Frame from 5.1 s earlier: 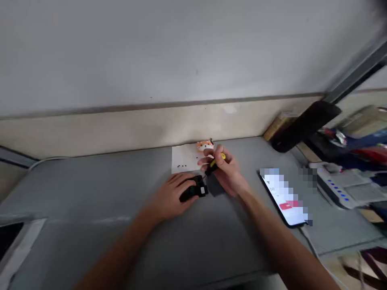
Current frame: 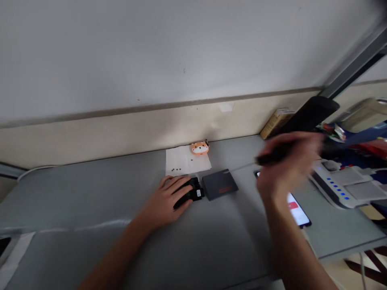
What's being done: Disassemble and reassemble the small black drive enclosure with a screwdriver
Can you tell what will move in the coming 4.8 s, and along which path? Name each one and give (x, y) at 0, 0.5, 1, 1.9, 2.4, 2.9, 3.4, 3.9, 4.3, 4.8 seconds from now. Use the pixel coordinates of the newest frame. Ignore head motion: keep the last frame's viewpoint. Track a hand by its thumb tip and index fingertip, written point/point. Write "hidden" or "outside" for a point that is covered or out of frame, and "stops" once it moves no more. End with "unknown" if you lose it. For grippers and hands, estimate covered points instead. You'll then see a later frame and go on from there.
black and yellow screwdriver: hidden (210, 173) (210, 176) (198, 166) (209, 164) (210, 165) (207, 168) (208, 165) (207, 169) (205, 167)

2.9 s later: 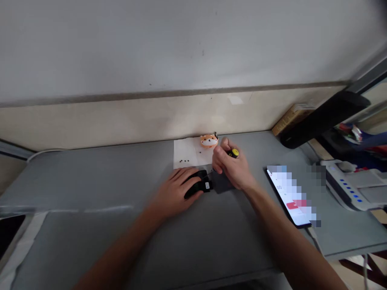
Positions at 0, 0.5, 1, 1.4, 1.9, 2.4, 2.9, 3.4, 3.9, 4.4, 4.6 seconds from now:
right hand: (219, 146)/(226, 154) (219, 149)/(224, 156) (221, 144)/(223, 153) (222, 149)/(221, 160) (221, 146)/(224, 156) (219, 147)/(223, 155) (220, 146)/(222, 155) (216, 145)/(224, 153) (217, 145)/(227, 153) (221, 144)/(224, 154) (230, 137)/(220, 150)

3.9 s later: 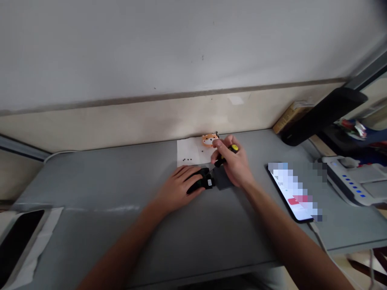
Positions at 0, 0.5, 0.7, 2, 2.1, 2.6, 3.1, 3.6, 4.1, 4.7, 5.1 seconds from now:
black and yellow screwdriver: (223, 159) (222, 156) (222, 155) (219, 158) (223, 155) (228, 142) (223, 144) (218, 147) (213, 152) (209, 157) (207, 159)
left hand: (203, 186)/(203, 179) (202, 185)/(204, 179) (203, 185)/(204, 180) (203, 186)/(204, 179) (203, 186)/(204, 179) (200, 186)/(205, 179) (183, 165)/(189, 164) (186, 165)/(187, 160) (186, 166)/(188, 167) (172, 163)/(178, 165) (181, 171)/(186, 175)
right hand: (217, 141)/(227, 150) (220, 141)/(224, 150) (229, 134)/(220, 147) (225, 138)/(219, 150) (222, 140)/(222, 152) (226, 133)/(228, 139) (223, 135)/(224, 140) (219, 135)/(220, 143) (213, 138)/(216, 146) (206, 147)/(209, 152) (205, 147)/(208, 153)

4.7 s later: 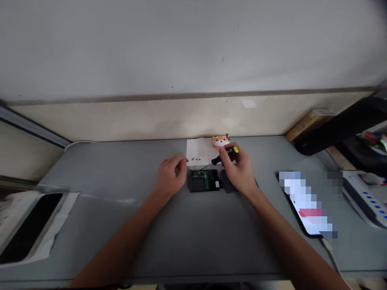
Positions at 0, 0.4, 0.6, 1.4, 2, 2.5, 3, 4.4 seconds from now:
black and yellow screwdriver: (220, 159) (218, 160) (218, 159) (212, 159) (214, 156) (214, 157) (213, 155) (213, 158)
left hand: (182, 162)/(188, 163) (190, 170)/(194, 175) stops
right hand: (218, 148)/(220, 154) (217, 149)/(218, 155) (217, 149)/(218, 154) (201, 154)/(208, 157) (209, 143)/(214, 149) (208, 144)/(214, 149) (211, 143)/(208, 144) (213, 145)/(221, 151)

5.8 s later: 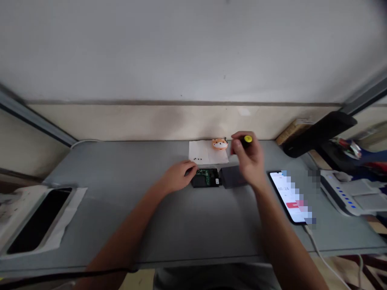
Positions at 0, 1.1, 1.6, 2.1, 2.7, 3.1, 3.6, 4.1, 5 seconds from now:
black and yellow screwdriver: (240, 145) (225, 181) (239, 157) (225, 159) (238, 162) (235, 166) (235, 166) (235, 166) (223, 160)
black enclosure base with circuit board: (206, 177) (208, 182) (215, 184) (215, 176) stops
dark gray enclosure cover: (233, 176) (216, 181) (217, 180) (216, 169) stops
left hand: (195, 169)/(198, 172) (205, 191)/(212, 164) (207, 191)/(207, 179) (202, 173)/(205, 176) (196, 169)/(202, 169) (200, 178)/(206, 176) (199, 177)/(204, 179) stops
right hand: (232, 142)/(230, 142) (225, 193)/(215, 180) (253, 140)/(239, 154) (229, 152)/(224, 159) (247, 147)/(239, 159) (240, 151)/(234, 164) (240, 151)/(235, 164) (239, 152)/(234, 164) (226, 155)/(222, 160)

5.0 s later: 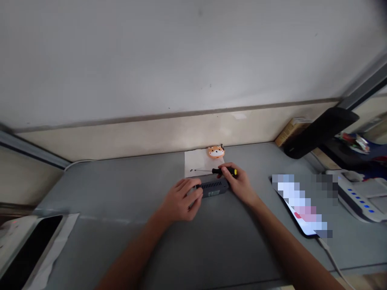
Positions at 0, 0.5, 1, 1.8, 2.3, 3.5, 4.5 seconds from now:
black and yellow screwdriver: (219, 171) (238, 168) (243, 172) (228, 167) (215, 173) (246, 165) (233, 173)
black enclosure base with circuit board: (212, 190) (201, 189) (205, 188) (204, 188) (207, 189) (213, 192) (213, 186)
dark gray enclosure cover: (212, 184) (202, 183) (206, 182) (206, 182) (210, 183) (214, 200) (212, 181)
left hand: (197, 193)/(203, 194) (187, 188)/(193, 189) (200, 187)/(207, 189) (205, 190)/(212, 189) (204, 195)/(218, 190) (204, 205)/(209, 181) (190, 179)/(199, 177)
right hand: (221, 166)/(218, 170) (243, 158)/(241, 166) (247, 163)/(248, 169) (231, 162)/(229, 167) (215, 173)/(212, 172) (253, 152)/(245, 162) (238, 158)/(234, 170)

